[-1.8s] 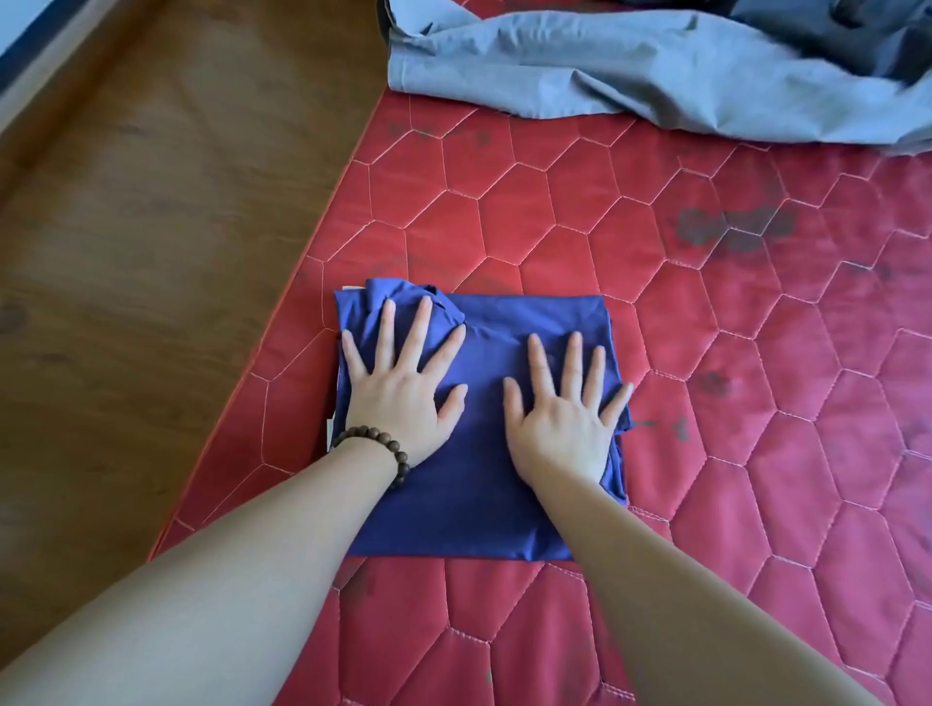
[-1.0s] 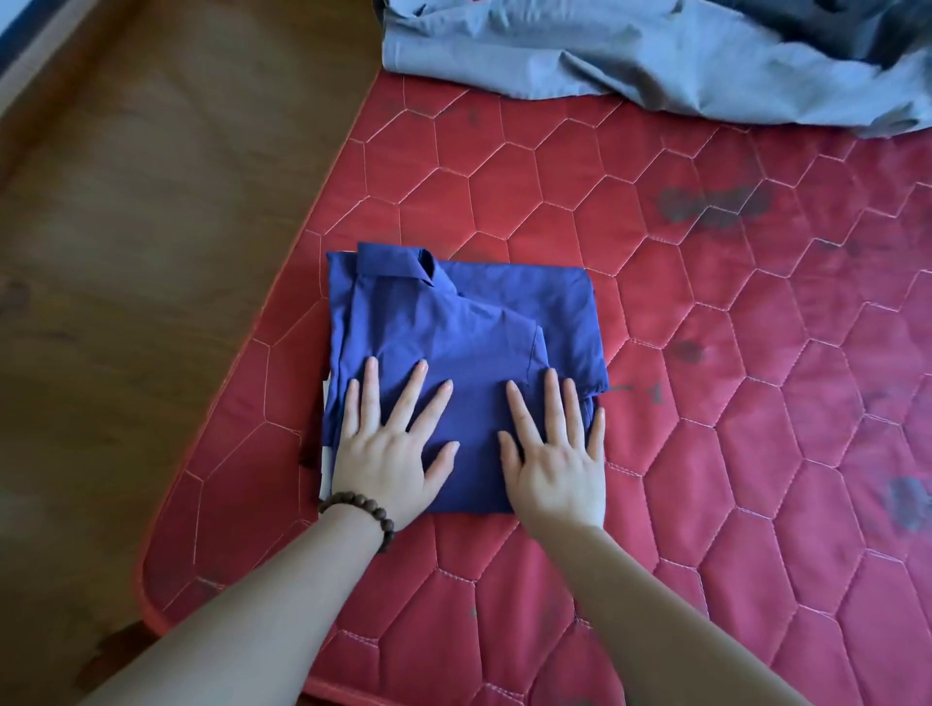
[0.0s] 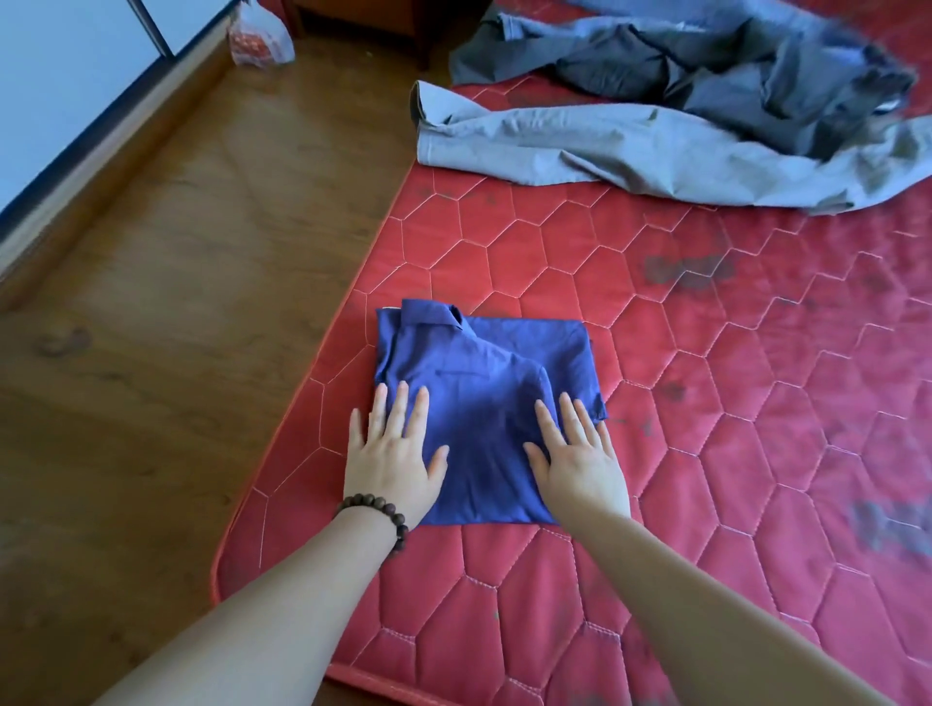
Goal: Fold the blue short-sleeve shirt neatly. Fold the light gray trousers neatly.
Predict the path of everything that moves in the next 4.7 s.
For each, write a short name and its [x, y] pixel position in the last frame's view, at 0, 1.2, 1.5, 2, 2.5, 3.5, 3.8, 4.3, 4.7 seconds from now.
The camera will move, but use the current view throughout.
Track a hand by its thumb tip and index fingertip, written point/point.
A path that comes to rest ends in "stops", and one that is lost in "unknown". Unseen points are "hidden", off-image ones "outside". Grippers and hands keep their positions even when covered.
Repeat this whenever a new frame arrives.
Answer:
left hand: [443, 442]/[419, 384] outside outside outside outside outside outside [641, 126]/[675, 115] [647, 124]/[668, 138]
right hand: [530, 439]/[542, 397] outside outside outside outside outside outside [635, 135]/[681, 135] [646, 169]/[647, 173]

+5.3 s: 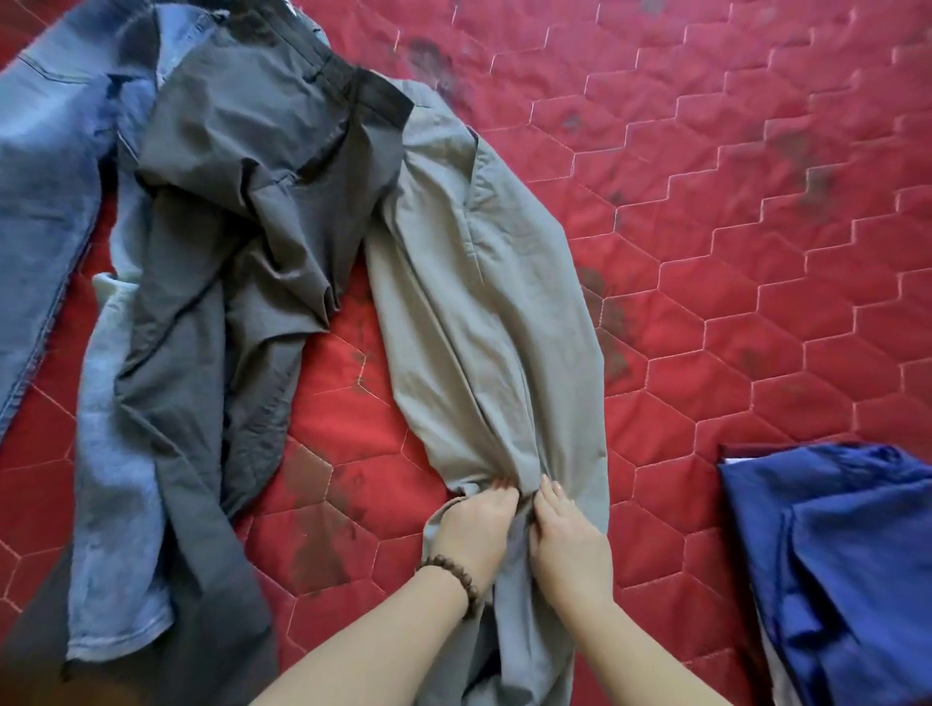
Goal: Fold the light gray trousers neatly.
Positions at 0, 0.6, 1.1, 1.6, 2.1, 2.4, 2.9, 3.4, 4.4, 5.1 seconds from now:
light gray trousers: [510, 437] [493, 401] [554, 446] [537, 402] [534, 411] [565, 448] hidden hidden hidden hidden
left hand: [509, 537]/[508, 525] [455, 299]/[432, 264] [546, 457]/[542, 414] [477, 245]/[447, 213] [502, 250]/[487, 227] [515, 186]/[508, 147] unknown
right hand: [534, 525]/[533, 489] [476, 290]/[497, 251] [567, 431]/[572, 386] [484, 223]/[533, 183] [533, 248]/[532, 266] [623, 193]/[612, 216] unknown

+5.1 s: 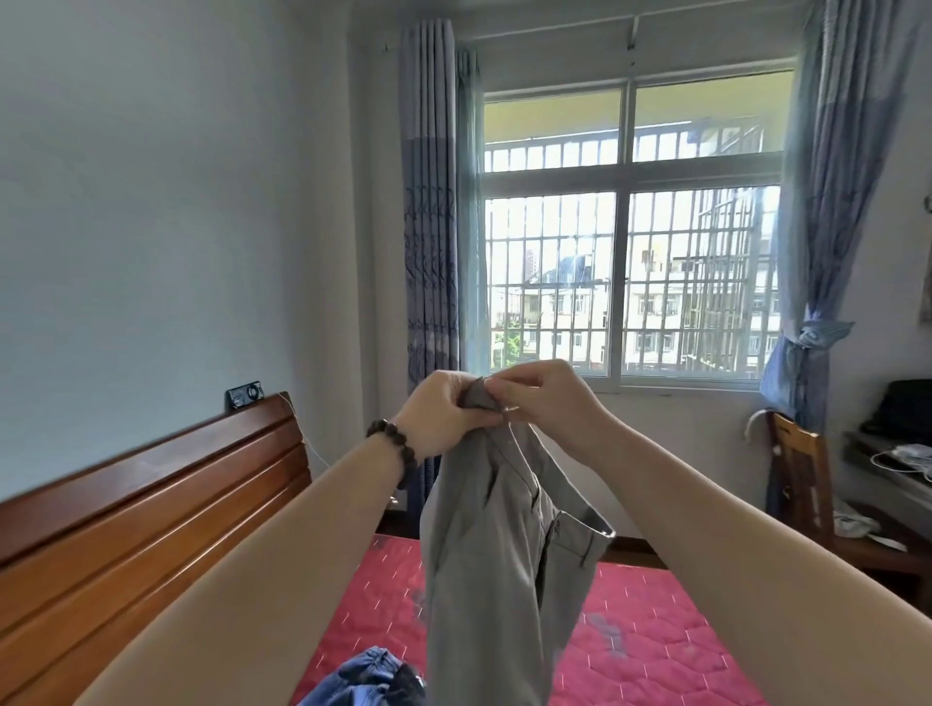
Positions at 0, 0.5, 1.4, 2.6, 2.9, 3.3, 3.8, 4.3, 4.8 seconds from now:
light gray trousers: [495, 597] [500, 612] [495, 686] [564, 644] [559, 599] [578, 618] [592, 606] [579, 590] [609, 571]
left hand: [498, 416]/[498, 408] [498, 390]/[471, 384] [398, 430]/[414, 413] [403, 442]/[396, 434] [396, 381]/[379, 384] [420, 401]/[416, 415] [543, 392]/[544, 411] [572, 431]/[570, 401] [563, 389]/[543, 371]
right hand: [487, 384]/[481, 383] [507, 392]/[538, 402] [670, 483]/[650, 489] [698, 431]/[705, 429] [727, 361]/[740, 373] [719, 395]/[733, 404] [622, 396]/[631, 409] [602, 395]/[592, 401] [600, 374]/[629, 373]

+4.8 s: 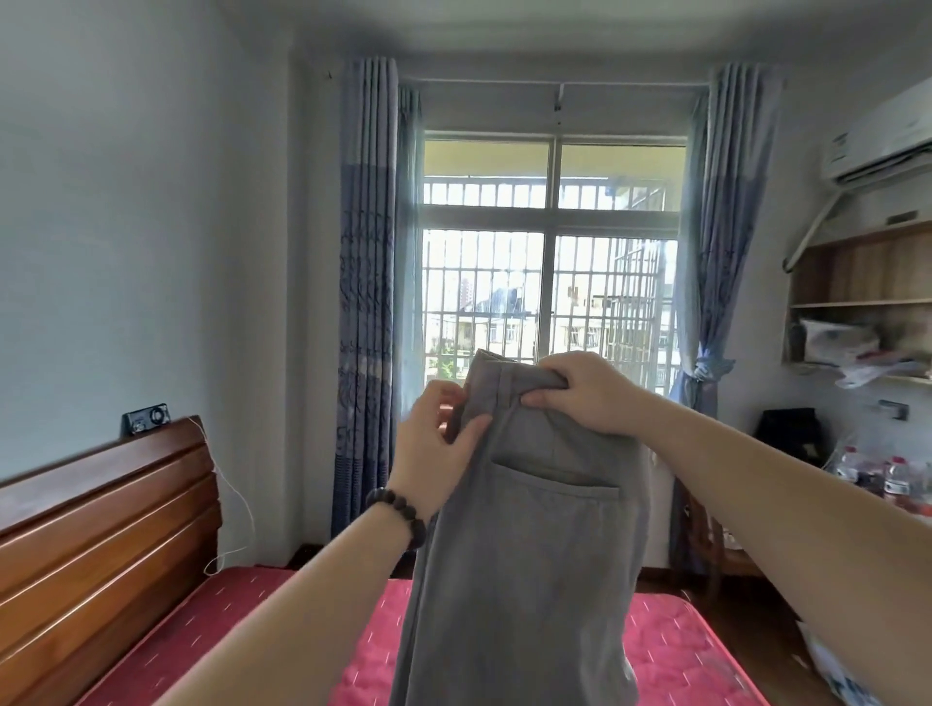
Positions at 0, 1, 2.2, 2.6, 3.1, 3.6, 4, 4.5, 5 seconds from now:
light gray trousers: [524, 582] [507, 650] hidden hidden hidden hidden outside outside outside
left hand: [488, 414]/[470, 398] [509, 561]/[482, 578] outside outside unknown
right hand: [520, 401]/[545, 400] [547, 410]/[545, 394] unknown

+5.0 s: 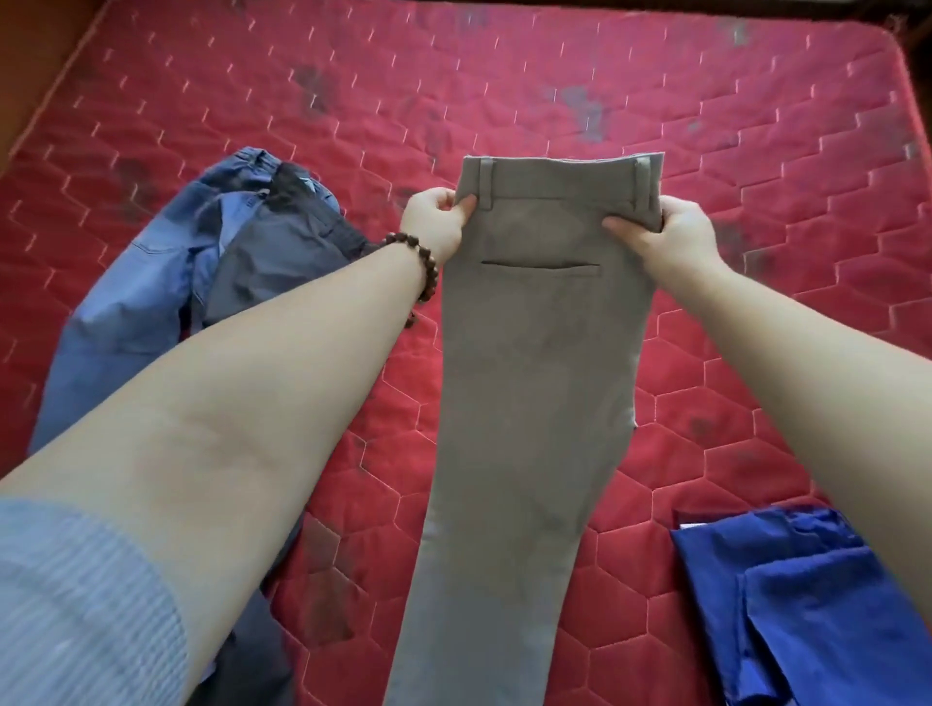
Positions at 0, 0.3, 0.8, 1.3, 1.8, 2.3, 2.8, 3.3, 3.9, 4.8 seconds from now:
light gray trousers: [521, 451] [521, 428] [519, 421] [517, 437] [517, 437] [517, 437] [517, 437] [517, 437] [503, 460] [519, 404]
left hand: [474, 199]/[475, 213] [465, 272]/[470, 283] [482, 321]/[472, 323] [517, 345]/[522, 314] [493, 458]/[493, 420] [458, 606]/[464, 560] outside/[443, 659] outside outside [417, 497]/[402, 536]
right hand: [604, 220]/[612, 221] [580, 299]/[609, 291] [571, 325]/[583, 322] [522, 345]/[528, 315] [502, 463]/[513, 428] [469, 598]/[480, 556] [455, 702]/[468, 653] outside outside [574, 555]/[560, 559]

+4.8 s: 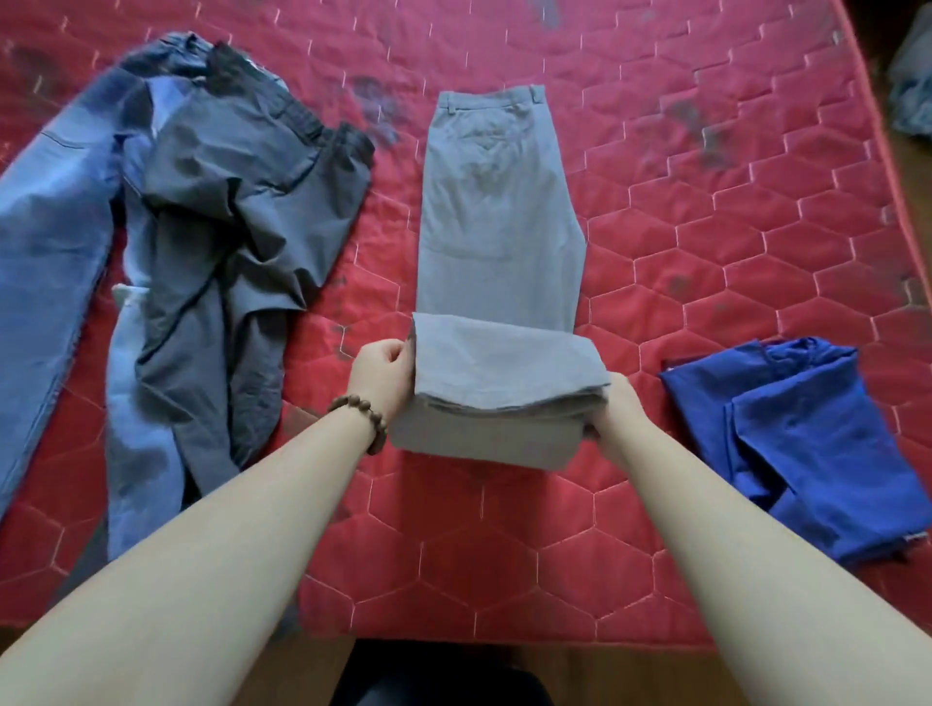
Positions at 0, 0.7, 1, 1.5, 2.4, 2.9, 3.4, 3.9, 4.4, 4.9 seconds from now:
left hand: [412, 339]/[401, 377] [435, 326]/[416, 326] [430, 307]/[422, 327] [444, 321]/[442, 339] [424, 433]/[430, 433] [423, 464]/[424, 472] [475, 459]/[478, 420] [434, 414]/[404, 377] [474, 358]/[486, 321] [408, 348]/[451, 341]
right hand: [577, 384]/[566, 384] [531, 351]/[540, 318] [516, 306]/[542, 318] [536, 334]/[538, 340] [535, 450]/[532, 453] [539, 477]/[538, 480] [484, 461]/[483, 417] [534, 432]/[558, 403] [503, 367]/[495, 331] [566, 368]/[535, 344]

